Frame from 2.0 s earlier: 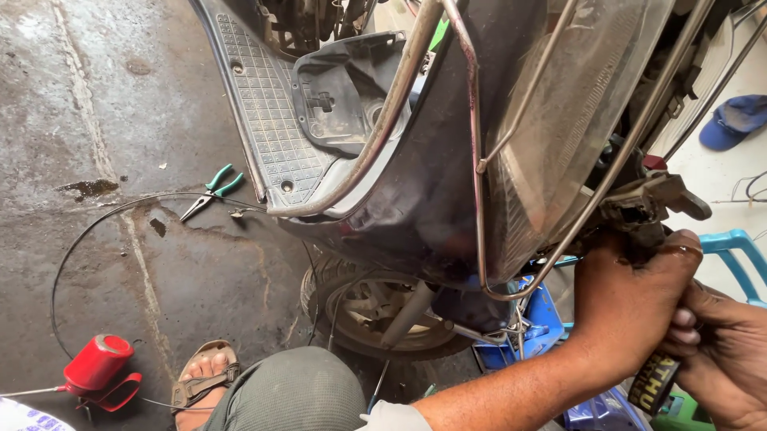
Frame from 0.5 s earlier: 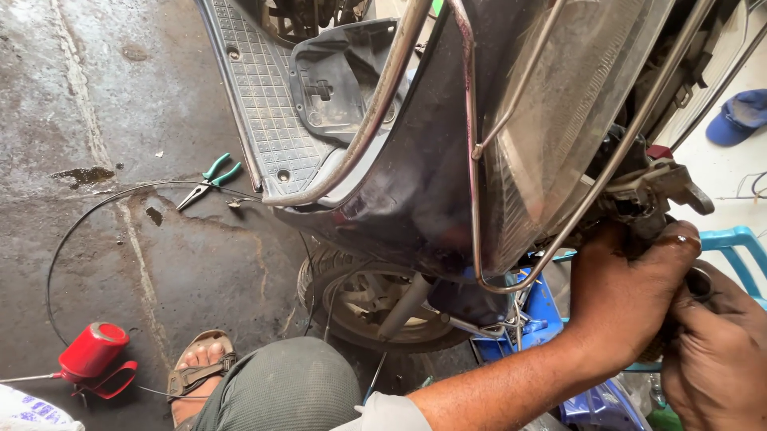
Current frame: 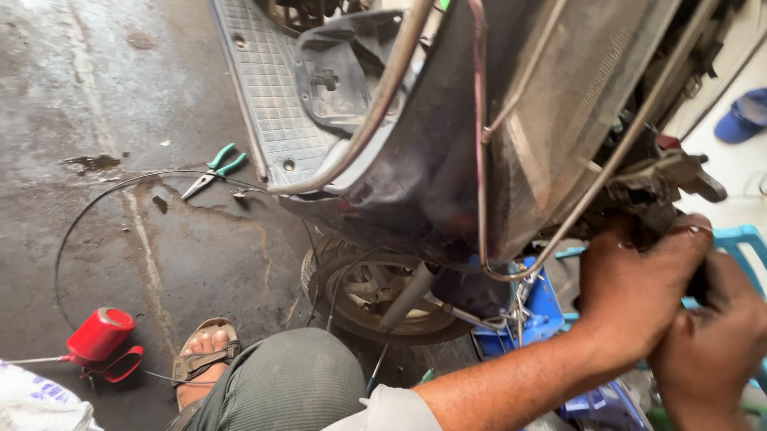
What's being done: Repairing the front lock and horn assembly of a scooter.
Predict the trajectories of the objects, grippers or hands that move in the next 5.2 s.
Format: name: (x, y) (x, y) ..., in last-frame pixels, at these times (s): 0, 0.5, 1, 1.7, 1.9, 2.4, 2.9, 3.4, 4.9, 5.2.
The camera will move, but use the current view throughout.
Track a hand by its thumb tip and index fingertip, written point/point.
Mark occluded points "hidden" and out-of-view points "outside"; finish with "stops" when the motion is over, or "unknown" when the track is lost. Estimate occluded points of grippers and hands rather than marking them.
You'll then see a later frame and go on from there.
key with ring and black-yellow strap: (698, 285) (702, 294) (722, 329) (672, 290) (695, 280) (704, 279) (682, 325) (662, 366) (715, 279) (712, 280)
left hand: (701, 224)/(694, 241) (703, 219)/(700, 235) (702, 223)/(703, 251) (703, 229)/(677, 237) (702, 235)/(674, 245) (689, 229)/(679, 231) (691, 234)/(691, 251) (676, 223)/(681, 236) stops
right hand: (672, 278)/(676, 267) (688, 289)/(698, 289) (718, 252)/(693, 277) (680, 261)/(628, 252) (673, 275)/(648, 263) (679, 272)/(657, 274) (692, 269)/(665, 280) (706, 264)/(683, 269) (682, 282)/(680, 262) (695, 282)/(681, 266)

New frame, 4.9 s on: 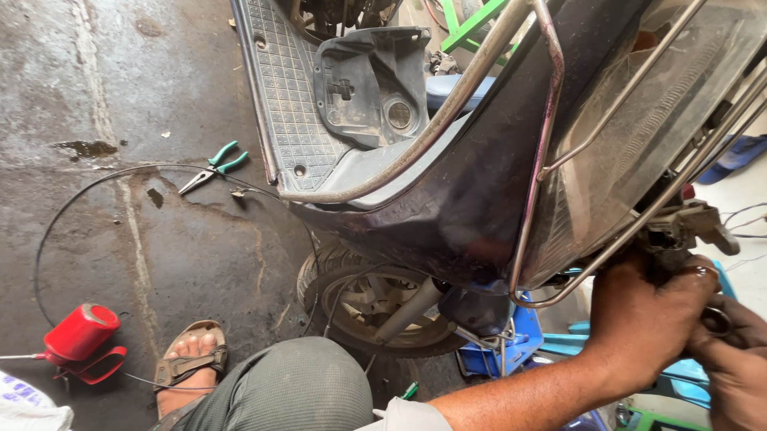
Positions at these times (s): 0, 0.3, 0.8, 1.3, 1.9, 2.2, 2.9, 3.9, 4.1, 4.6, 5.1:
key with ring and black-yellow strap: (714, 321) (712, 321) (701, 338) (659, 388) (661, 376) (686, 362) (691, 348) (673, 358) (676, 351) (666, 367) (664, 387)
metal ignition lock assembly: (681, 236) (686, 237) (683, 234) (689, 234) (672, 220) (680, 232) (681, 228) (677, 229) (676, 225) stops
left hand: (706, 274)/(700, 278) (706, 273)/(702, 281) (701, 274)/(698, 279) (715, 268)/(723, 288) (703, 260)/(713, 279) (709, 268)/(716, 283) (708, 270)/(704, 280) (698, 263)/(704, 273) (700, 263)/(706, 272) (699, 261)/(705, 276) (699, 267)/(705, 278)
right hand: (685, 321)/(681, 301) (697, 321)/(682, 305) (680, 323)/(667, 296) (726, 304)/(693, 312) (707, 302)/(677, 324) (695, 303)/(672, 310) (693, 300)/(673, 306) (693, 307)/(668, 310) (682, 310)/(675, 301) (699, 308)/(665, 307) (697, 296)/(680, 303)

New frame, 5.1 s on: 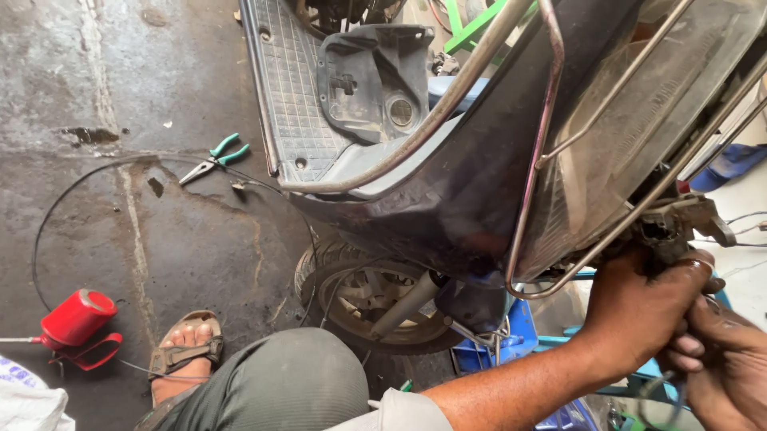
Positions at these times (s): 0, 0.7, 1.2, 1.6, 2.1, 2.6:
key with ring and black-yellow strap: (665, 389) (674, 353) (707, 324) (660, 396) (668, 382) (676, 365)
metal ignition lock assembly: (677, 227) (679, 230) (680, 232) (681, 229) (683, 226) (694, 234)
left hand: (703, 268)/(709, 280) (700, 262)/(704, 266) (703, 271)/(705, 278) (708, 258)/(712, 278) (711, 263)/(714, 289) (721, 246)/(744, 254)
right hand: (701, 300)/(684, 307) (688, 302)/(667, 297) (684, 308)/(675, 297) (709, 295)/(694, 309) (717, 294)/(691, 312) (743, 326)/(674, 323)

